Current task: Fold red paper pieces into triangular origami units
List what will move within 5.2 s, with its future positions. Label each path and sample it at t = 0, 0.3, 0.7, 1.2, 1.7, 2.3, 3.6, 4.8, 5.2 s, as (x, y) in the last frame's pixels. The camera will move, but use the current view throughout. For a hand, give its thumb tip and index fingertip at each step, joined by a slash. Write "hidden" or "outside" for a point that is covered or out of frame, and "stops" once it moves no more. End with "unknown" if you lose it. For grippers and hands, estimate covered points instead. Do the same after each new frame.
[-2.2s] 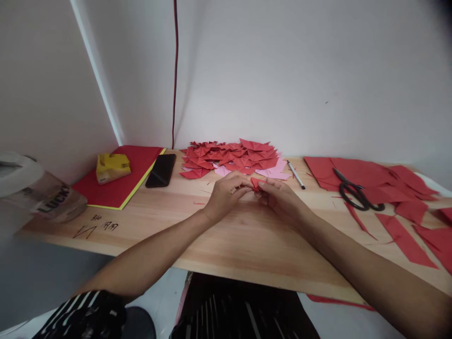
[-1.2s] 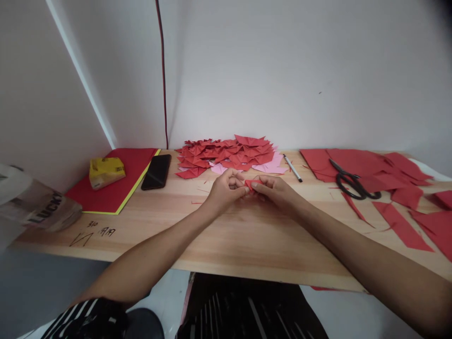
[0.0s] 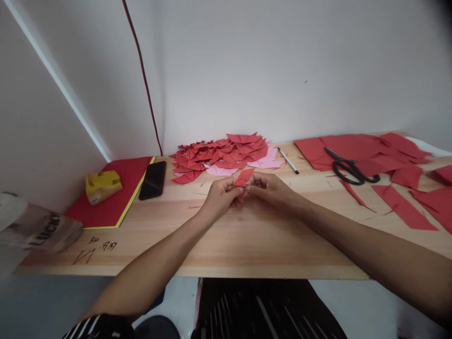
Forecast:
left hand: (245, 190)/(243, 191) (245, 189)/(245, 194) (244, 189)/(238, 198) (246, 191)/(241, 201) (248, 191)/(244, 197) (246, 192)/(243, 198) (244, 188)/(240, 194) (253, 191)/(247, 196) (252, 192)/(249, 197)

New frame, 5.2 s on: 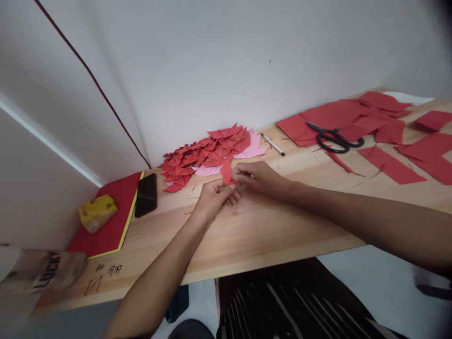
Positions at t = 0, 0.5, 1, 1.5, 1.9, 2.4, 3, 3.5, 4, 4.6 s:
left hand: (239, 186)/(238, 192) (235, 183)/(235, 190) (237, 185)/(236, 192) (236, 186)/(235, 193) (234, 187)/(233, 193) (233, 186)/(231, 193) (233, 185)/(230, 195) (234, 186)/(234, 195) (234, 183)/(235, 194) (235, 184)/(224, 182)
right hand: (236, 178)/(241, 183) (236, 179)/(239, 184) (237, 184)/(239, 186) (237, 185)/(238, 187) (237, 185)/(236, 189) (238, 184)/(238, 186) (238, 183)/(232, 187) (236, 185)/(235, 188) (234, 186)/(233, 187) (238, 183)/(238, 185)

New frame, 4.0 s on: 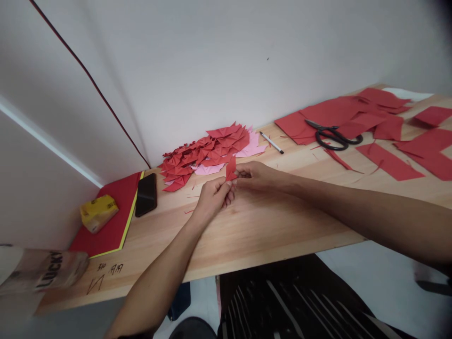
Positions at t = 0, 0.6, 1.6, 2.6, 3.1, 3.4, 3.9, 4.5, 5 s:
left hand: (233, 182)/(234, 193) (234, 183)/(223, 180) (233, 184)/(226, 181) (230, 183)/(227, 182) (234, 182)/(227, 182) (234, 181)/(227, 184) (235, 183)/(228, 185) (235, 184)/(228, 183) (232, 178)/(227, 179)

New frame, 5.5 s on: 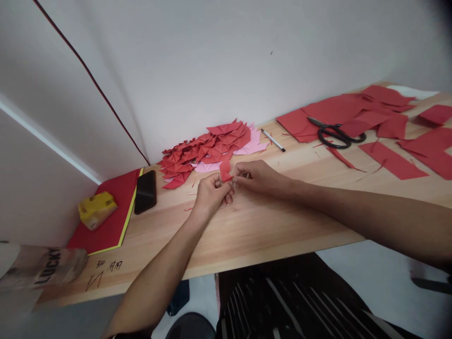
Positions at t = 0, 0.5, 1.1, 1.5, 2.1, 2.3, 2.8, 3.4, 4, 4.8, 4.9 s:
small folded red paper piece: (225, 170) (226, 169) (229, 170) (232, 170) (234, 171) (233, 171) (233, 170) (232, 170) (233, 168) (235, 170) (237, 173)
right hand: (237, 179)/(240, 183) (239, 179)/(239, 182) (243, 181)/(239, 188) (239, 182)/(240, 188) (238, 183)/(240, 190) (240, 182)/(238, 189) (240, 182)/(239, 189) (239, 182)/(238, 189) (237, 182)/(239, 189) (234, 176)/(239, 181) (234, 170)/(243, 177)

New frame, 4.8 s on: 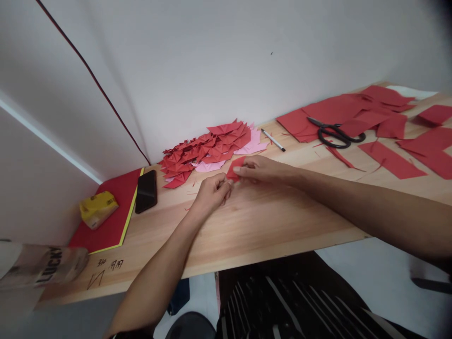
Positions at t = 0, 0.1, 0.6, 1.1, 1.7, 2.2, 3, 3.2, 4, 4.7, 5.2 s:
small folded red paper piece: (235, 169) (238, 172) (233, 168) (230, 171) (233, 176) (232, 176) (233, 177) (233, 178) (234, 186) (232, 186) (230, 173)
right hand: (234, 176)/(239, 181) (234, 170)/(243, 177) (238, 158)/(248, 166) (241, 172)/(246, 178) (240, 175)/(246, 182) (234, 176)/(242, 182) (234, 176)/(236, 172) (235, 175)/(237, 173) (239, 178)/(240, 182) (240, 177)/(238, 181) (237, 168)/(236, 171)

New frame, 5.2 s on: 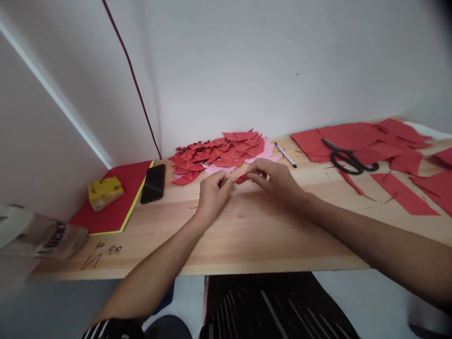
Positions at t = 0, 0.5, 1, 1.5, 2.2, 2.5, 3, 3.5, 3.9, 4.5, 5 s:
small folded red paper piece: (242, 179) (235, 180) (232, 178) (229, 174) (229, 174) (228, 173) (228, 174) (228, 172) (229, 173) stops
left hand: (236, 179)/(236, 187) (241, 180)/(245, 189) (234, 177)/(239, 187) (229, 176)/(235, 186) (232, 183)/(234, 187) (230, 183)/(232, 188) (231, 183)/(231, 188) (230, 181)/(229, 188) (230, 183)/(230, 189) stops
right hand: (249, 175)/(248, 178) (246, 184)/(243, 186) (241, 183)/(237, 182) (236, 175)/(238, 178) (234, 177)/(236, 177) (234, 177)/(236, 173) (234, 179)/(238, 182) (233, 179)/(237, 185) (234, 183)/(235, 186) (236, 179)/(244, 189) (236, 183)/(240, 189)

